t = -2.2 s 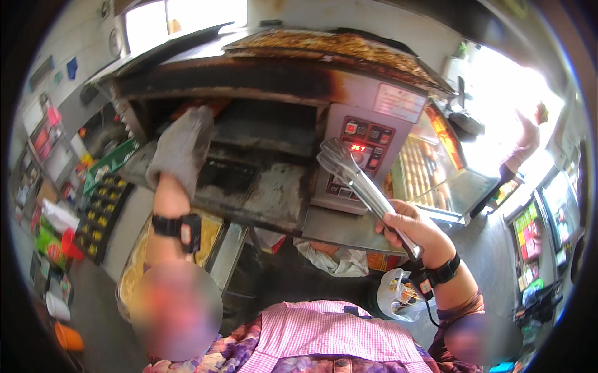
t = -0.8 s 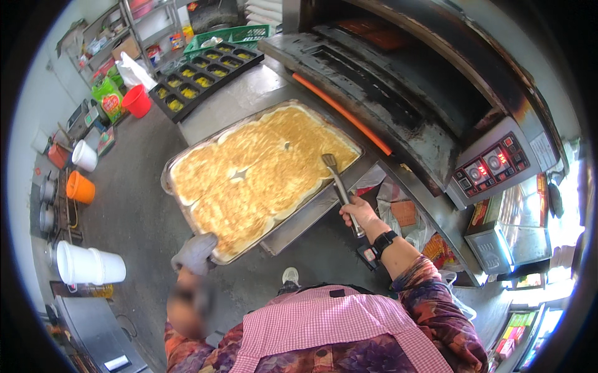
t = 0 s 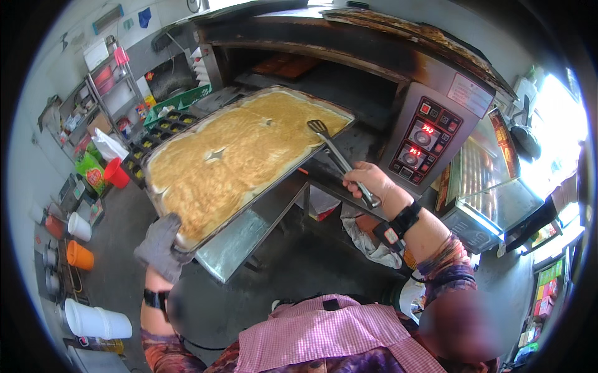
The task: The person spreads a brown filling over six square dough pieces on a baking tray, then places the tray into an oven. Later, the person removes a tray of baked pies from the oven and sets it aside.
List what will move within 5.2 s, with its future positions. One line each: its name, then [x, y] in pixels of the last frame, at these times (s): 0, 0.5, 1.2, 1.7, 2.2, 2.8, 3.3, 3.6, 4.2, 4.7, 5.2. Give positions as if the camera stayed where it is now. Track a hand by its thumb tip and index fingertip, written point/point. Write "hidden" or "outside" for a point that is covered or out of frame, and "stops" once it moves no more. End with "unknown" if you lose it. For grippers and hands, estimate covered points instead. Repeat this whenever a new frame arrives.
metal tongs: [342, 161] [374, 144] [434, 201] [439, 224] [427, 209] [429, 216] [425, 216] [422, 212] [416, 206] [418, 218] [409, 211]
silver tray of dough with brown spread: [241, 149] [299, 110] [354, 94] stops
black tray of orange skewers: [286, 65] [286, 65] [286, 65] [286, 65] [286, 65] [274, 66] [275, 70] [269, 76] [246, 93] [243, 100] [241, 100]
left hand: [173, 226]/[174, 221] [268, 129]/[270, 129] [369, 112]/[363, 114] [304, 118]/[296, 113] [287, 81]/[282, 75] [293, 85]/[290, 84] [274, 100]/[274, 100] [268, 110]/[265, 111] [222, 139]/[219, 140] [227, 157]/[222, 159] [220, 134]/[222, 136]
right hand: [345, 175]/[347, 175] [373, 154]/[375, 158] [435, 227]/[434, 216] [442, 249]/[441, 238] [428, 232]/[431, 226] [426, 240]/[428, 236] [427, 241]/[429, 233] [424, 237]/[426, 228] [420, 232]/[420, 220] [426, 244]/[423, 235] [414, 240]/[415, 226]

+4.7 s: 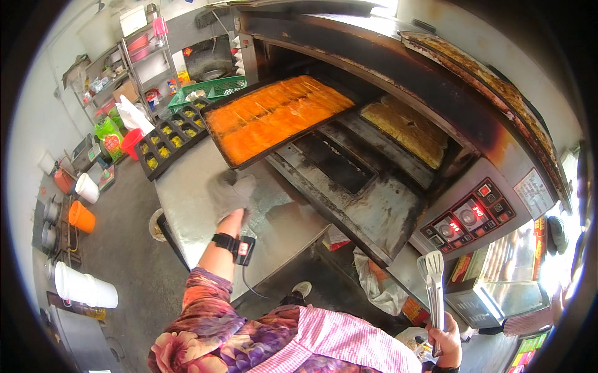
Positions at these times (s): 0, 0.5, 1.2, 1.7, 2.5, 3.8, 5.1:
metal tongs: [435, 300] [429, 293] [421, 277] [415, 280] [407, 272] [404, 287] [412, 285]
black tray of orange skewers: [278, 116] [276, 110] [269, 112] [266, 112] [271, 131] [290, 136] [299, 135]
left hand: [246, 182]/[240, 182] [245, 143]/[247, 145] [199, 137]/[204, 136] [248, 135]/[249, 138] [229, 145]/[229, 151] [283, 188]/[286, 190] [280, 183]/[280, 178]
right hand: [433, 332]/[434, 318] [424, 328]/[429, 309] [417, 312]/[422, 290] [410, 317]/[416, 295] [406, 307]/[411, 284] [402, 323]/[407, 300] [409, 326]/[416, 298]

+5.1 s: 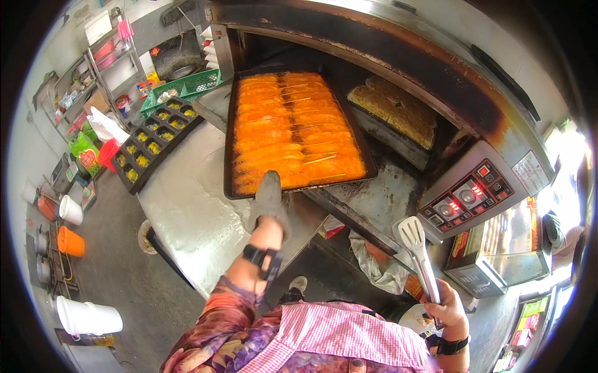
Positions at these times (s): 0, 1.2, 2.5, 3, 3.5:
metal tongs: [423, 269] [429, 249] [444, 258] [447, 274] [447, 289]
black tray of orange skewers: [292, 129] [255, 118] [312, 73] [314, 75] [318, 73]
left hand: [276, 182]/[273, 175] [204, 158]/[207, 165] [290, 73]/[283, 83] [288, 71]/[288, 74] [267, 72]/[277, 71]
right hand: [427, 308]/[428, 281] [431, 288]/[433, 262] [438, 291]/[444, 272] [439, 302]/[446, 288] [437, 303]/[441, 297]

